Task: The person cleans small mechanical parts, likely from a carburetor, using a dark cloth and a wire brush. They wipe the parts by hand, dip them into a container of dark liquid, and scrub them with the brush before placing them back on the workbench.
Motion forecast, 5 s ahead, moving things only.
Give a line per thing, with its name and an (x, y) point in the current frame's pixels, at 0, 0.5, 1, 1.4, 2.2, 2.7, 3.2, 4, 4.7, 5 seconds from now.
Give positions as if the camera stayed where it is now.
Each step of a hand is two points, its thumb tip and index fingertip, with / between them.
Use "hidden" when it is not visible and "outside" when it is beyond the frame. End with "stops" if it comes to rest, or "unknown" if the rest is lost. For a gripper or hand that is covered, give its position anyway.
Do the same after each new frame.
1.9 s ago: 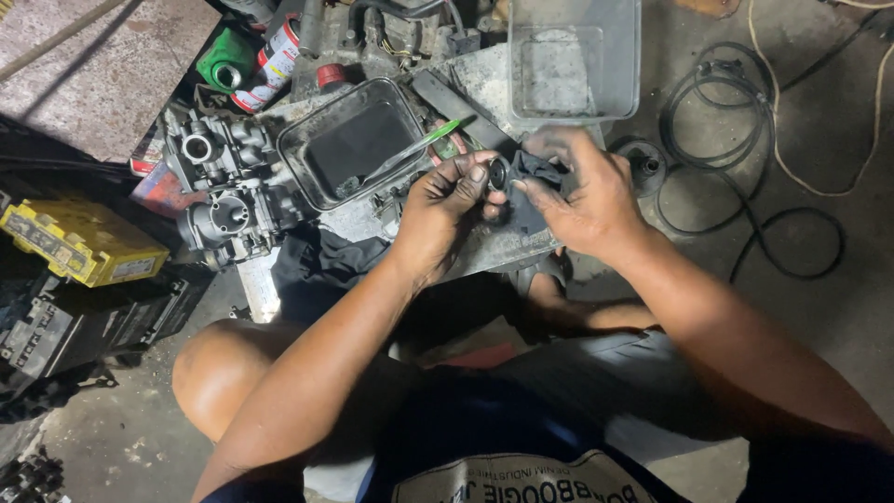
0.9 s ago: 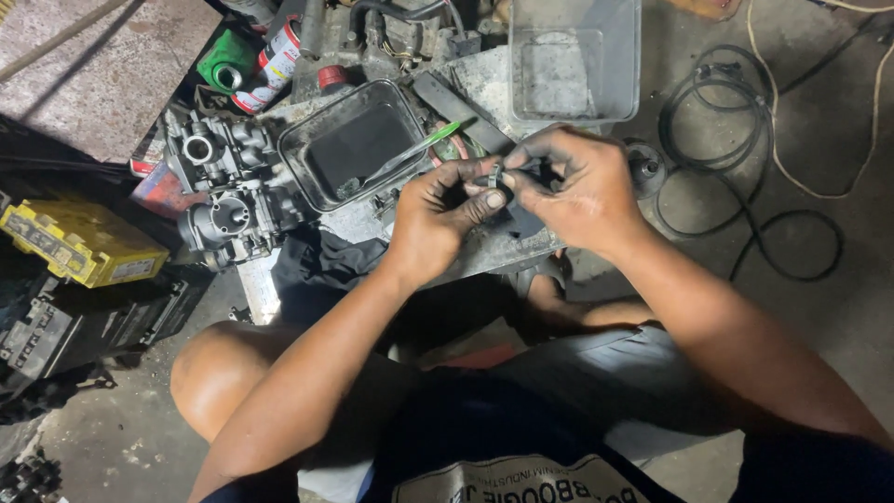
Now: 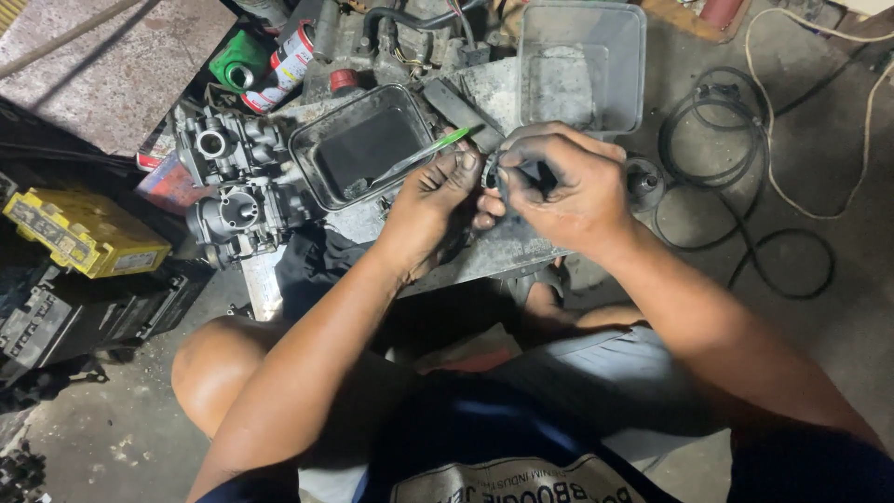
round metal carburetor cap: (490, 172) (494, 166) (496, 172) (491, 170) (494, 163) (485, 148) (474, 145) (479, 161) (508, 150) (512, 147)
small dark wiping cloth: (528, 182) (524, 184) (513, 209) (519, 196) (510, 205) (506, 204) (525, 181) (506, 166) (512, 167) (516, 168)
left hand: (480, 154)/(495, 174) (493, 176)/(495, 155) (502, 193)/(493, 154) (473, 156)/(478, 141) (500, 186)/(490, 154) (483, 165)/(472, 127) (456, 152)/(467, 121) (480, 183)/(465, 133) (492, 188)/(482, 179) (494, 180)/(479, 187)
right hand: (503, 163)/(502, 163) (503, 165)/(511, 163) (497, 169)/(508, 156) (494, 166)/(510, 155) (497, 160)/(514, 152) (498, 155)/(511, 134) (538, 127)/(553, 103) (504, 150)/(510, 129) (528, 136)/(528, 120) (529, 133)/(527, 114)

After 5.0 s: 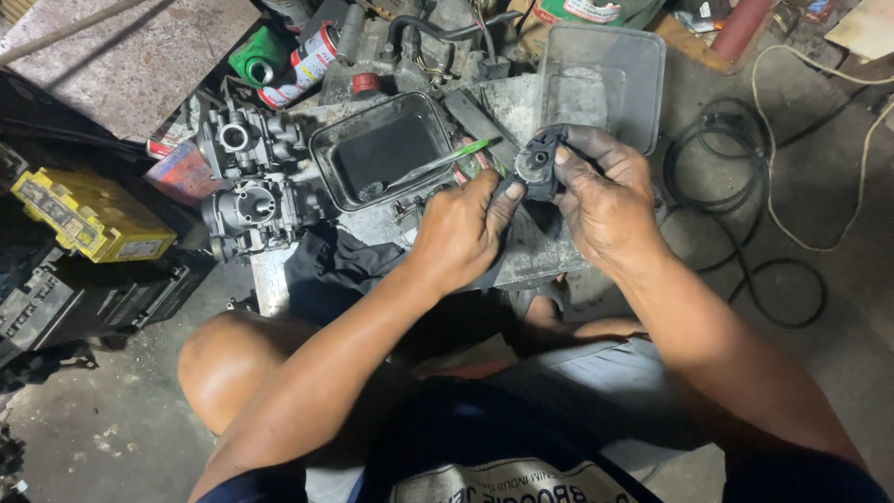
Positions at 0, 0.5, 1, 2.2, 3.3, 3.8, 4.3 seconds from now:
round metal carburetor cap: (535, 163) (514, 167) (500, 155) (509, 152) (485, 146) (492, 152) (496, 205)
small dark wiping cloth: (538, 184) (524, 179) (512, 172) (534, 161) (526, 156) (525, 159) (520, 197)
left hand: (516, 194)/(499, 200) (513, 185)/(495, 156) (502, 181)/(480, 147) (504, 172)/(473, 138) (481, 162)/(470, 149) (493, 167)/(496, 164) (498, 201)/(486, 223)
right hand: (553, 151)/(552, 132) (531, 155)/(528, 146) (513, 152)/(518, 139) (531, 145)/(542, 123) (523, 146)/(534, 126) (515, 154)/(525, 131) (511, 184)/(503, 166)

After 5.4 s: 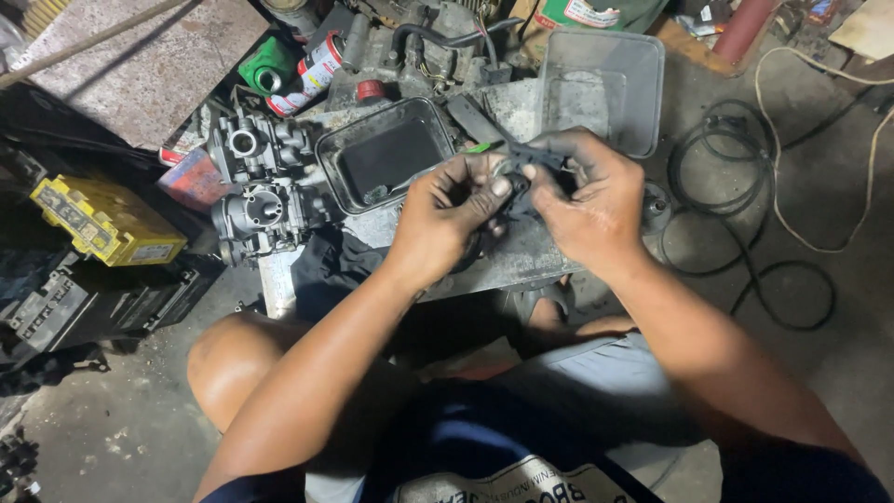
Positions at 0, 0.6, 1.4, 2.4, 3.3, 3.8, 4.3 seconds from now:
round metal carburetor cap: (508, 177) (501, 197) (503, 192) (515, 216) (489, 173) (489, 189) (514, 189)
small dark wiping cloth: (534, 173) (524, 200) (523, 192) (531, 200) (549, 186) hidden hidden
left hand: (508, 184)/(509, 185) (504, 204)/(498, 212) (498, 189)/(506, 191) (519, 223)/(517, 224) (478, 182)/(485, 179) (476, 190)/(479, 186) (501, 188)/(494, 181)
right hand: (534, 166)/(534, 148) (522, 189)/(520, 170) (520, 183)/(522, 164) (524, 199)/(524, 185) (554, 189)/(557, 173) (508, 220)/(498, 168) (511, 210)/(510, 170)

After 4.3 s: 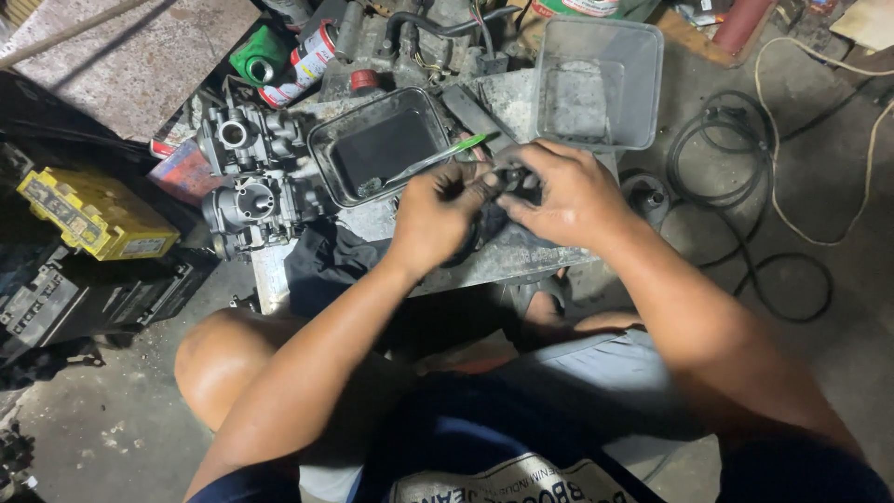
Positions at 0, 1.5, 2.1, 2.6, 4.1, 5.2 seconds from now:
round metal carburetor cap: (508, 179) (482, 201) (442, 224) (423, 227) (433, 228) (435, 228)
small metal carburetor body: (482, 224) (463, 225) (405, 249) (366, 271) (360, 276) (357, 279)
left hand: (495, 178)/(488, 170) (469, 228)/(462, 200) (445, 259)/(431, 217) (431, 258)/(416, 223) stops
right hand: (505, 200)/(504, 159) (485, 222)/(473, 188) (445, 243)/(426, 210) (419, 250)/(415, 215) (436, 253)/(430, 210) (418, 244)/(452, 226)

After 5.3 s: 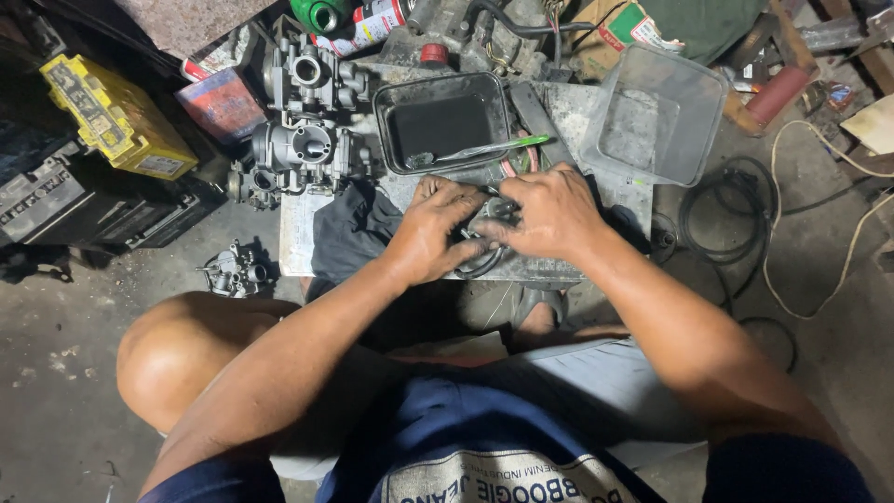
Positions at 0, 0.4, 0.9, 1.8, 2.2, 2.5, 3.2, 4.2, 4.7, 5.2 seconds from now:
right hand: (478, 224)/(512, 212) (484, 231)/(511, 207) (485, 233)/(510, 206) (478, 235)/(502, 200) (476, 218)/(512, 222) (480, 237)/(503, 206) (469, 216)/(505, 220) (481, 228)/(501, 194) (477, 210)/(509, 217) (496, 237)/(494, 190)

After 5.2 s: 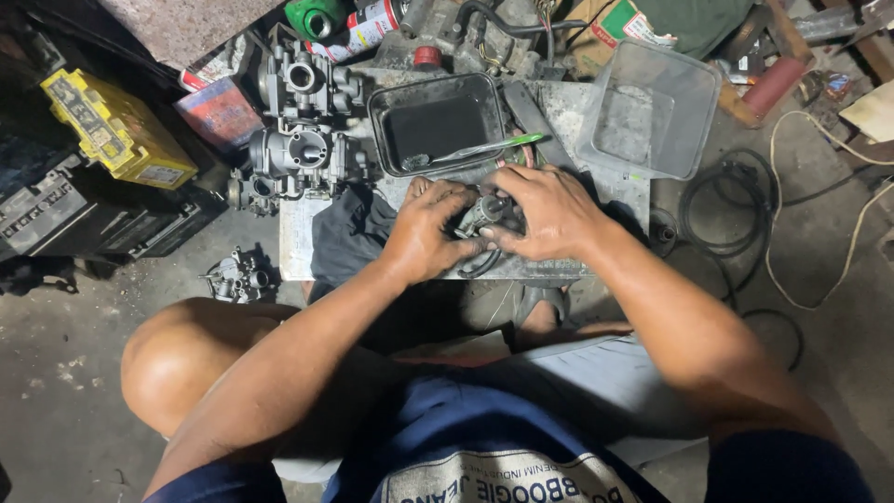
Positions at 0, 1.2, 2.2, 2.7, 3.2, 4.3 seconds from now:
round metal carburetor cap: (492, 205) (490, 210) (501, 231) (496, 216) (493, 211) (481, 212)
left hand: (485, 243)/(474, 202) (488, 246)/(472, 208) (472, 283)/(475, 211) (485, 274)/(467, 203) (488, 270)/(463, 201) (471, 271)/(451, 203)
right hand: (492, 236)/(488, 189) (488, 231)/(501, 207) (480, 252)/(505, 229) (468, 222)/(501, 220) (469, 210)/(501, 217) (510, 172)/(497, 195)

